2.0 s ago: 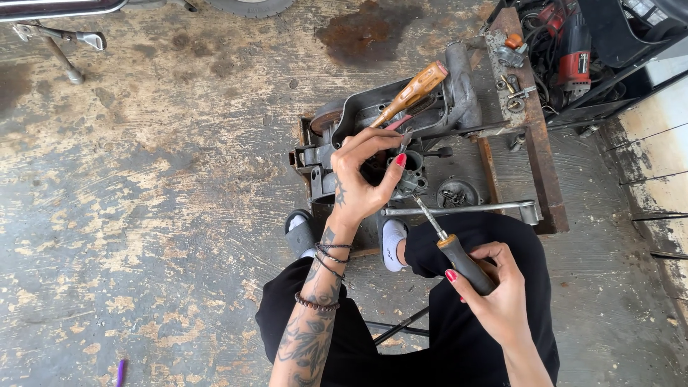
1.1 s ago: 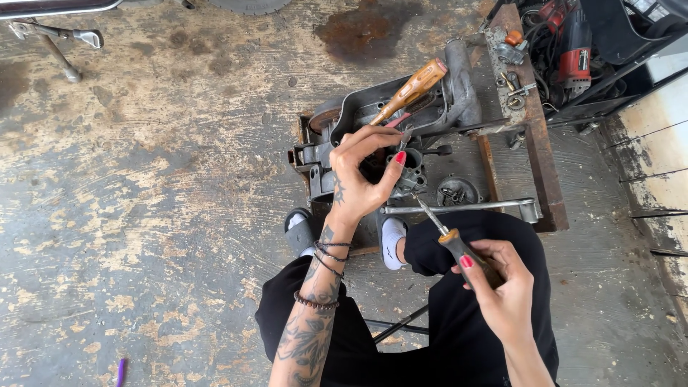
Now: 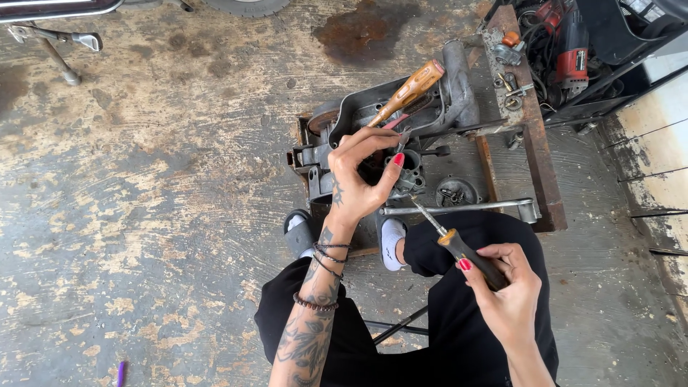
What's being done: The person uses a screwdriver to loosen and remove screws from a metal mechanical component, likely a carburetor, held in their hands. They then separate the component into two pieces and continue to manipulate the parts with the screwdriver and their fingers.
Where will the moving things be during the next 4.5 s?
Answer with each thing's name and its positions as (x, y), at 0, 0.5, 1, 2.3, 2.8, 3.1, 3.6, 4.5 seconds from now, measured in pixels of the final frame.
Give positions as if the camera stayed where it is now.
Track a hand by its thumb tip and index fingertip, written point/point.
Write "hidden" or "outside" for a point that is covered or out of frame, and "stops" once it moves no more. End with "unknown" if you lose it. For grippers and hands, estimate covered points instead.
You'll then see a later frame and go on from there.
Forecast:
right hand: (467, 262)/(481, 256) (478, 252)/(470, 254) (460, 275)/(477, 256) (461, 271)/(471, 255) (451, 274)/(471, 260) (463, 269)/(468, 258) (461, 273)/(467, 261) (469, 270)/(481, 249)

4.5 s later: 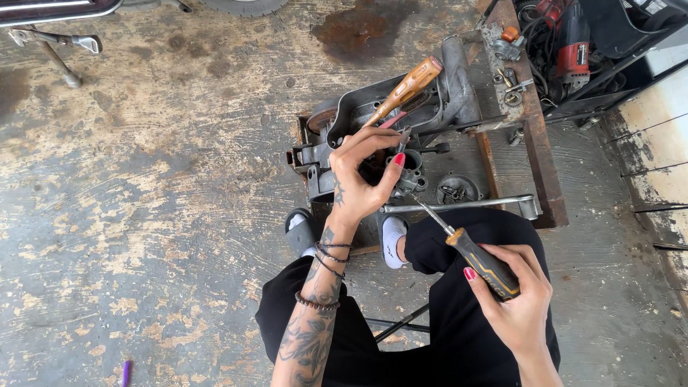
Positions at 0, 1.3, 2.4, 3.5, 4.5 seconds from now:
right hand: (471, 269)/(482, 247) (471, 267)/(483, 247) (470, 264)/(484, 244) (482, 256)/(465, 257) (476, 279)/(461, 262)

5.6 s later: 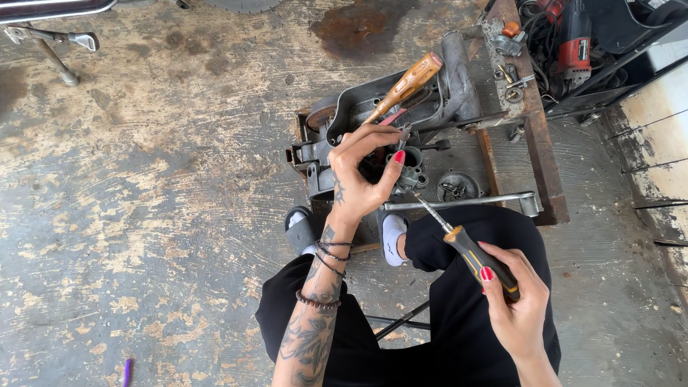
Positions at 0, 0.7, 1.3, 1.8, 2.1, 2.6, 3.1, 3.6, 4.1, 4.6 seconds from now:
left hand: (401, 152)/(403, 145) (401, 151)/(405, 146) (401, 153)/(405, 147) (403, 154)/(404, 147) (404, 156)/(405, 146) (404, 156)/(405, 147) (402, 159)/(405, 150) (416, 185)/(400, 146) stops
right hand: (485, 269)/(482, 247) (486, 271)/(483, 249) (465, 275)/(487, 248) (469, 269)/(486, 253) (474, 268)/(486, 251) (474, 267)/(479, 251) (461, 267)/(462, 252) (460, 262)/(466, 248) (460, 263)/(456, 249) (464, 259)/(448, 259)

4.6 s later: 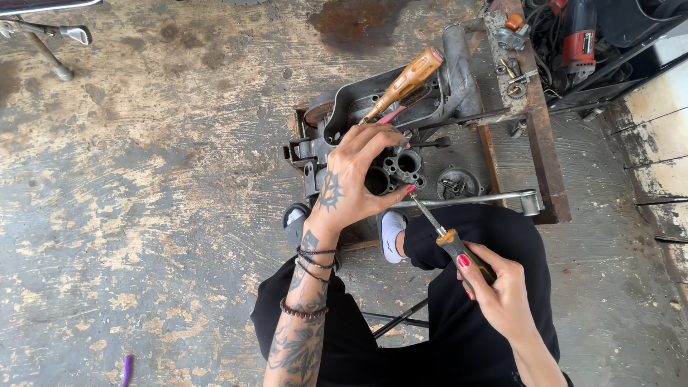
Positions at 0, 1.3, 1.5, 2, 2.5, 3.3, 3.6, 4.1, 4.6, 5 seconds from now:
black and yellow screwdriver: (453, 244) (458, 242) (461, 243) (456, 244) (458, 244) (507, 185) (418, 111) (373, 132) hidden hidden
grey metal carburetor: (394, 170) (397, 172) (398, 172) (398, 173) (398, 171) (380, 170) (315, 157) (321, 171) (336, 183) (343, 174)
left hand: (414, 182)/(403, 145) (410, 188)/(410, 146) (411, 187)/(413, 147) (412, 185)/(409, 148) (410, 183)/(408, 147) (391, 188)/(377, 141) (343, 179)/(296, 128) (329, 196)/(309, 135) (348, 217)/(316, 154) (304, 182)/(338, 166)
right hand: (463, 258)/(447, 257) (462, 262)/(468, 250) (467, 261)/(470, 249) (463, 260)/(457, 256) (465, 258)/(455, 258) (532, 214)/(526, 187) (426, 108)/(438, 84) (363, 140)/(358, 120) (382, 171)/(348, 135) (325, 176)/(315, 145)

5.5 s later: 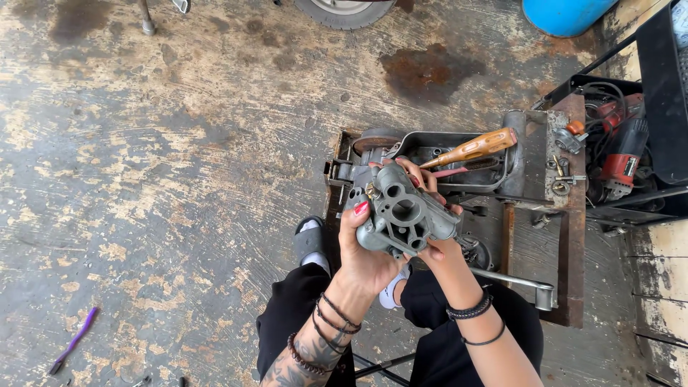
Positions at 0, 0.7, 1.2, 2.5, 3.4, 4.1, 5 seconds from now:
black and yellow screwdriver: hidden (366, 191) hidden (540, 187) (545, 149) (401, 161) (262, 130)
grey metal carburetor: (400, 213) (404, 221) (322, 194) (364, 201) (355, 200) (378, 207) (493, 222)
left hand: (364, 196)/(404, 194) (364, 209)/(400, 184) (282, 194)/(334, 162) (329, 208)/(373, 166) (320, 203)/(377, 162) (344, 222)/(401, 147) (270, 164)/(278, 117)
right hand: (402, 195)/(381, 165) (374, 200)/(369, 164) (365, 214)/(364, 164) (623, 178)/(600, 167) (606, 164)/(571, 151) (456, 220)/(457, 180) (477, 268)/(502, 173)

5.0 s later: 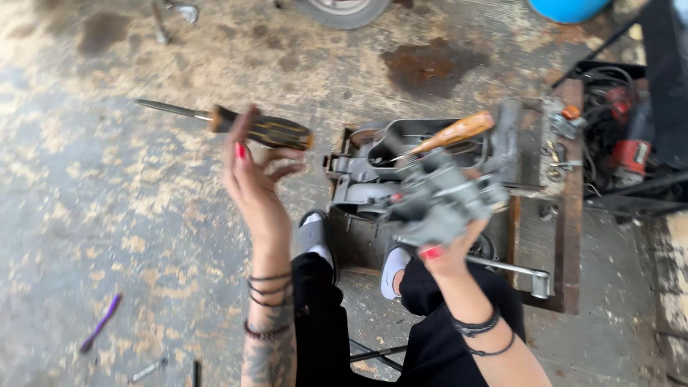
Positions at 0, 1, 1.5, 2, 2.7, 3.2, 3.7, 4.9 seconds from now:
black and yellow screwdriver: (231, 120) (283, 167) (296, 179) (422, 96) (190, 328) hidden hidden outside
grey metal carburetor: (446, 201) (498, 145) (563, 152) (601, 165) (546, 159) (539, 206) (532, 256) outside
wooden-handled screwdriver: (446, 137) (446, 137) (446, 137) (431, 112) (202, 324) hidden hidden outside
right hand: (427, 244)/(458, 155) (518, 166)/(510, 123) (591, 177)/(564, 126) (651, 194)/(595, 148) (575, 184)/(554, 135) unknown

